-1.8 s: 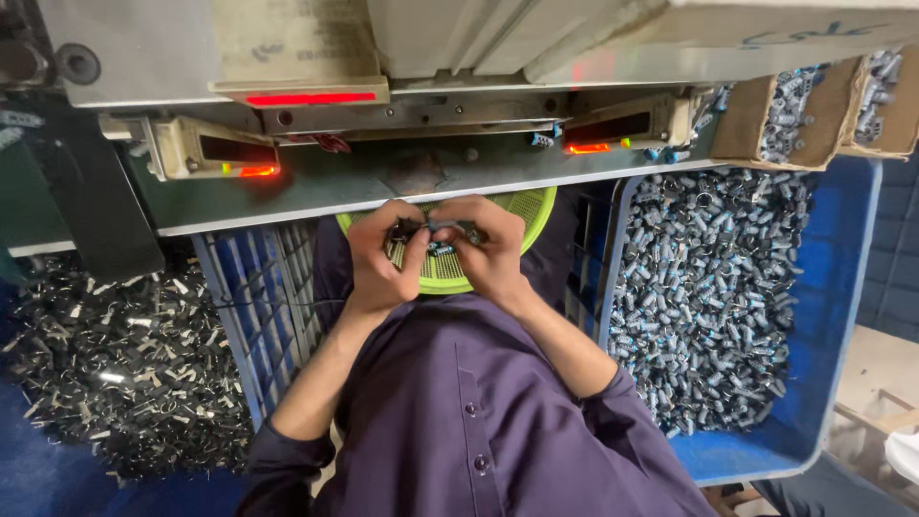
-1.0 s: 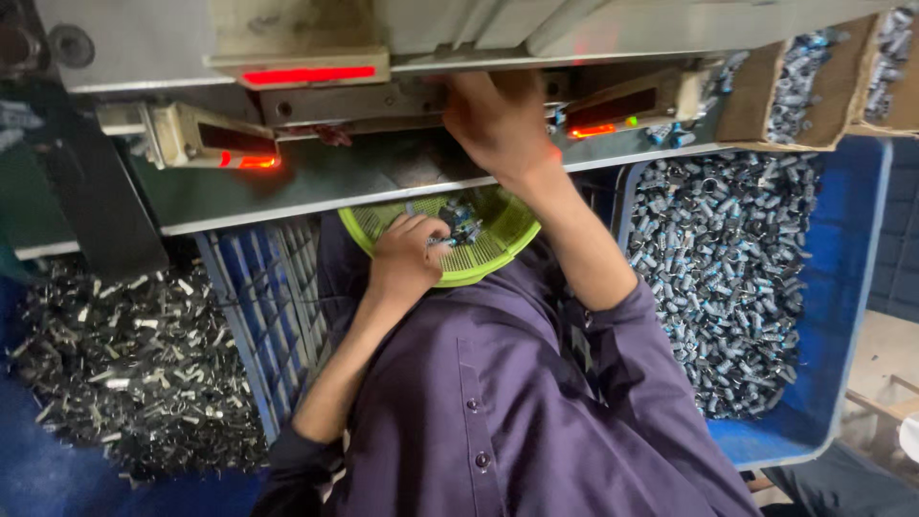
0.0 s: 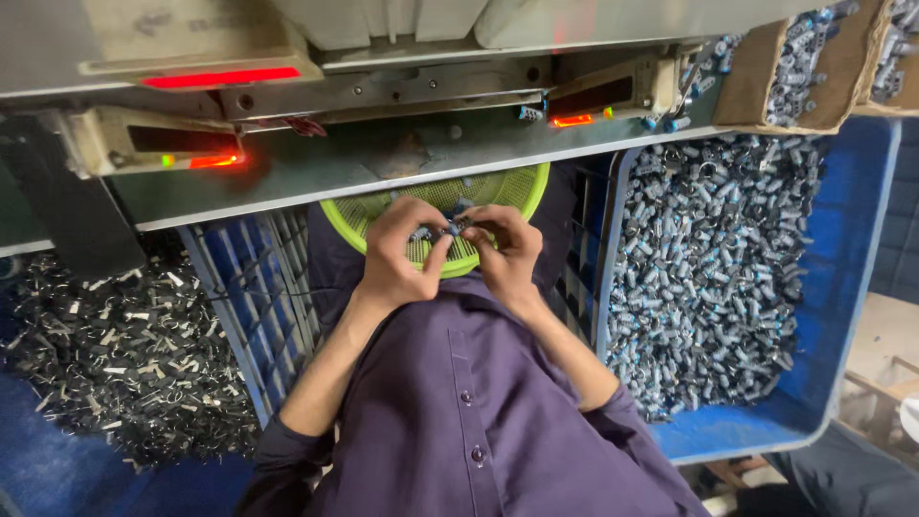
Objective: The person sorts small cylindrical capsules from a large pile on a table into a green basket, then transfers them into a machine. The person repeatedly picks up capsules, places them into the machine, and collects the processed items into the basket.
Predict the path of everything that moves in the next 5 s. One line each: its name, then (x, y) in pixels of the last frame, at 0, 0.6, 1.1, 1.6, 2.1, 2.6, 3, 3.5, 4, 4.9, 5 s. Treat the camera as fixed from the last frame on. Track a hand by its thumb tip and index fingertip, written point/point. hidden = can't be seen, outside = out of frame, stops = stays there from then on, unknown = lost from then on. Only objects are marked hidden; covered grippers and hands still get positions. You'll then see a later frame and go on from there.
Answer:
gray and blue capsule: (454, 228) (456, 209) hidden hidden hidden hidden hidden hidden hidden hidden hidden
gray and blue capsule: hidden hidden (343, 182) (352, 217) (407, 227) (429, 216) hidden hidden hidden hidden hidden
gray and blue capsule: hidden hidden hidden hidden hidden hidden hidden hidden (436, 234) (466, 197) (463, 174)
gray and blue capsule: hidden hidden hidden hidden hidden hidden hidden hidden hidden (427, 236) (402, 241)
left hand: (441, 235)/(436, 225) (424, 240)/(437, 233) (373, 150)/(353, 186) (315, 192)/(336, 213) (397, 232)/(391, 223) (380, 276)/(384, 257) (410, 249)/(404, 233) (410, 221)/(411, 220) (433, 237)/(432, 227) (418, 248)/(412, 237) (412, 241)/(402, 229)
right hand: (463, 230)/(472, 212) (462, 212)/(473, 197) (452, 76)/(442, 62) (435, 171)/(416, 154) (425, 218)/(426, 206) (432, 217)/(441, 207) (433, 76)/(438, 61) (433, 78)/(412, 60) (447, 238)/(448, 220) (469, 197)/(486, 186) (463, 175)/(489, 160)

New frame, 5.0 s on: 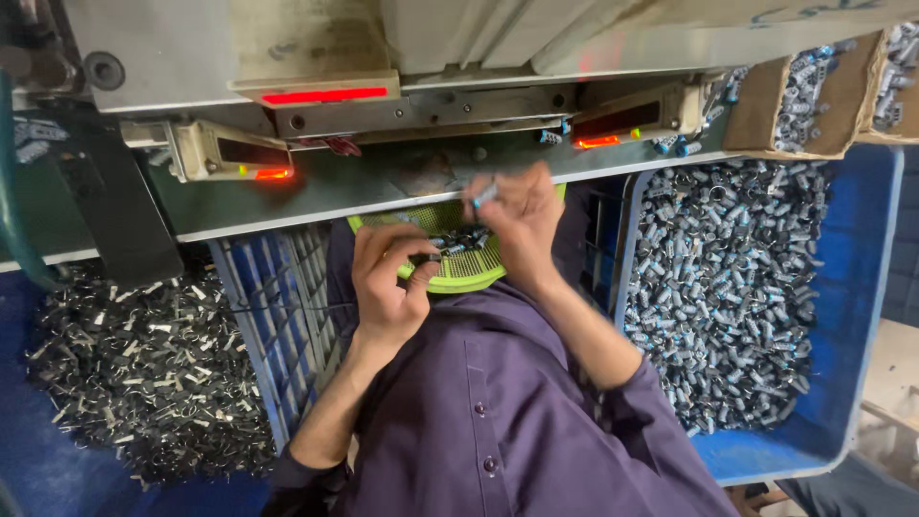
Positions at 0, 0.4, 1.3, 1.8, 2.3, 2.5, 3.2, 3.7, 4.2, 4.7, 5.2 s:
gray and blue capsule: (427, 257) (406, 250) (453, 247) (456, 230) hidden hidden hidden hidden hidden hidden hidden
gray and blue capsule: hidden hidden hidden hidden hidden hidden (463, 236) (474, 234) (477, 134) hidden hidden
gray and blue capsule: hidden hidden hidden hidden hidden hidden (441, 240) (401, 219) (368, 201) (402, 216) (442, 234)
left hand: (436, 258)/(428, 245) (415, 250)/(406, 242) (437, 253)/(428, 247) (313, 392)/(306, 368) (444, 246)/(435, 243) (432, 247)/(430, 241) (460, 249)/(453, 224) (446, 256)/(461, 239) (397, 175)/(376, 201) (378, 208)/(369, 213) (433, 238)/(423, 226)
right hand: (484, 196)/(509, 182) (454, 83)/(436, 85) (456, 252)/(469, 233) (455, 224)/(473, 220) (446, 93)/(429, 79) (460, 125)/(437, 96) (473, 241)/(476, 228) (477, 241)/(485, 227) (491, 141)/(502, 129) (469, 171)/(457, 168) (455, 233)/(455, 219)

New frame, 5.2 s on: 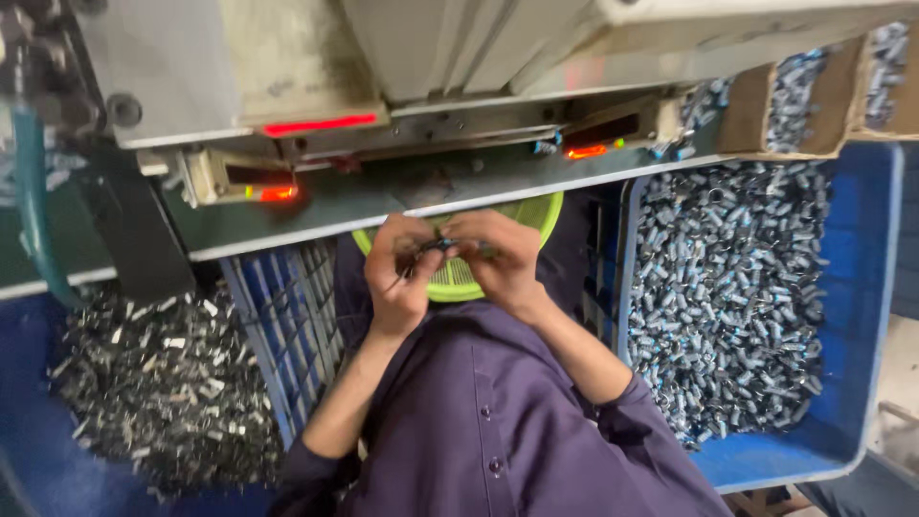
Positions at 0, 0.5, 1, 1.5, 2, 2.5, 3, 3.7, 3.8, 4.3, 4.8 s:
gray and blue capsule: (442, 244) (494, 219) hidden hidden hidden hidden hidden hidden hidden hidden hidden
gray and blue capsule: hidden hidden hidden hidden (484, 246) (461, 163) hidden hidden hidden hidden hidden
gray and blue capsule: hidden hidden hidden hidden hidden hidden hidden (463, 244) (461, 245) (469, 196) hidden
left hand: (433, 249)/(423, 237) (423, 311)/(412, 295) (467, 250)/(461, 245) (445, 275)/(440, 265) (458, 272)/(476, 260) (395, 258)/(412, 262) (367, 261)/(398, 270) (442, 258)/(434, 248) (443, 259)/(434, 250) (377, 328)/(385, 301) (435, 251)/(433, 233)
right hand: (455, 243)/(455, 230) (490, 221)/(512, 212) (444, 111)/(435, 87) (455, 267)/(454, 238) (484, 247)/(491, 242) (473, 168)/(479, 148) (474, 133)/(445, 110) (465, 250)/(469, 229) (464, 253)/(477, 230) (466, 195)/(482, 174) (449, 119)/(433, 112)

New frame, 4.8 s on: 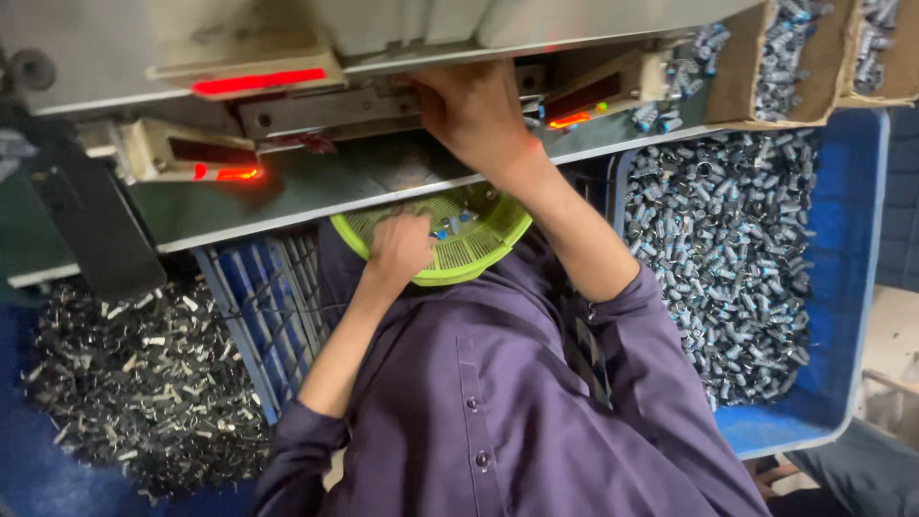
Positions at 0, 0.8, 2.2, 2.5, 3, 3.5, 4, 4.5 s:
handful of gray capsules: hidden hidden (433, 260) (429, 238) (465, 240) (498, 247) (534, 239) (541, 236)
left hand: (421, 236)/(418, 218) (418, 246)/(415, 235) (410, 261)/(424, 243) (417, 247)/(423, 227) (473, 238)/(480, 234) (455, 230)/(462, 217) (448, 225)/(450, 211) (428, 244)/(427, 226)
right hand: (426, 92)/(407, 85) (459, 203)/(451, 185) (457, 265)/(443, 252) (446, 246)/(439, 239) (487, 204)/(459, 217) (505, 216)/(497, 224) (521, 220)/(521, 227) (527, 218)/(527, 227)

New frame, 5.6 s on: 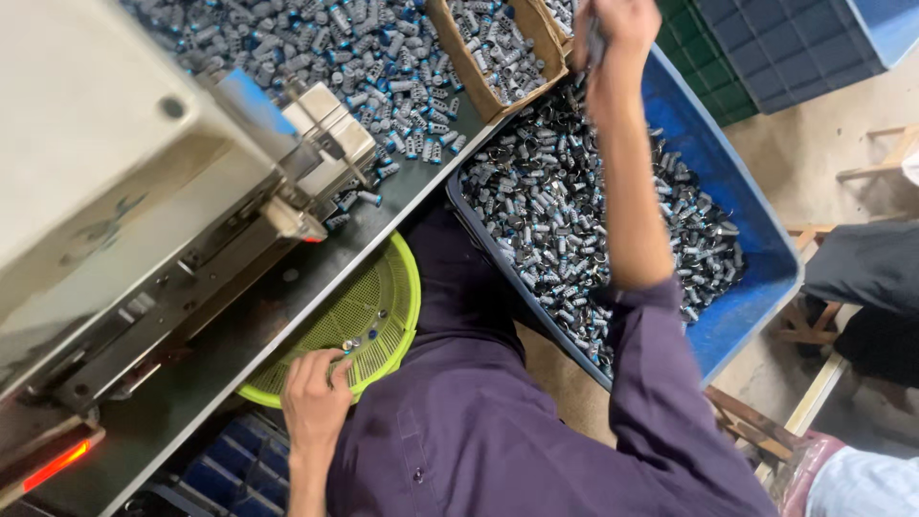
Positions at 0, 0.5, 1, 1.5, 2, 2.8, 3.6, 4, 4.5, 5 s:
green plastic basket: (330, 323) (333, 317) (360, 343) (518, 277) (537, 235) (550, 225) outside outside (645, 195) (361, 320)
gray capsule with metal clip: hidden hidden (300, 358) (300, 358) hidden hidden (445, 330) (398, 353) (350, 374) (322, 369)
left hand: (348, 361)/(340, 350) (339, 400)/(343, 373) (369, 453)/(371, 442) (457, 394)/(461, 386) (498, 210)/(489, 165) (512, 170)/(507, 142) (433, 319)/(430, 299) (386, 353)/(374, 332) (338, 387)/(327, 385) (311, 392)/(301, 391)

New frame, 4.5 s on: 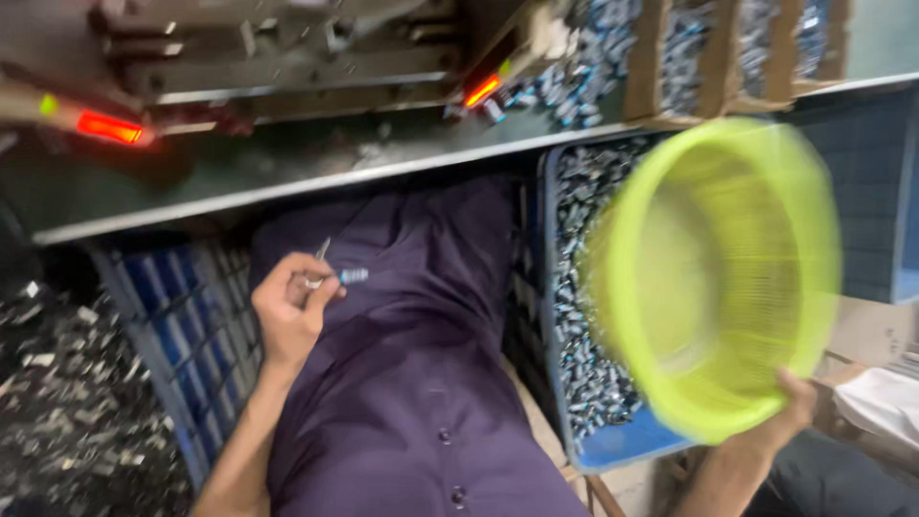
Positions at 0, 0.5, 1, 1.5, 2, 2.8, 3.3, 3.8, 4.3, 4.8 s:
green plastic basket: (714, 280) (404, 240) (411, 224) (421, 229) (577, 244) stops
gray capsule with metal clip: (349, 276) (332, 253) (337, 253) (295, 250) hidden hidden hidden hidden hidden hidden
left hand: (334, 280)/(327, 271) (319, 265)/(316, 258) (340, 257)/(345, 245) (306, 254)/(309, 242) (354, 281)/(359, 266) (496, 282)/(514, 280) (589, 296)/(625, 292) (638, 331)/(712, 311) (647, 330)/(711, 320) (644, 327)/(704, 325)
right hand: (780, 373)/(765, 336) (478, 249)/(466, 237) (433, 247)/(445, 200) (377, 280)/(388, 223) (477, 299)/(496, 285) (680, 336)/(720, 370) (647, 350)/(728, 380) (644, 336)/(723, 365) (628, 340)/(710, 357) (633, 338)/(709, 353)

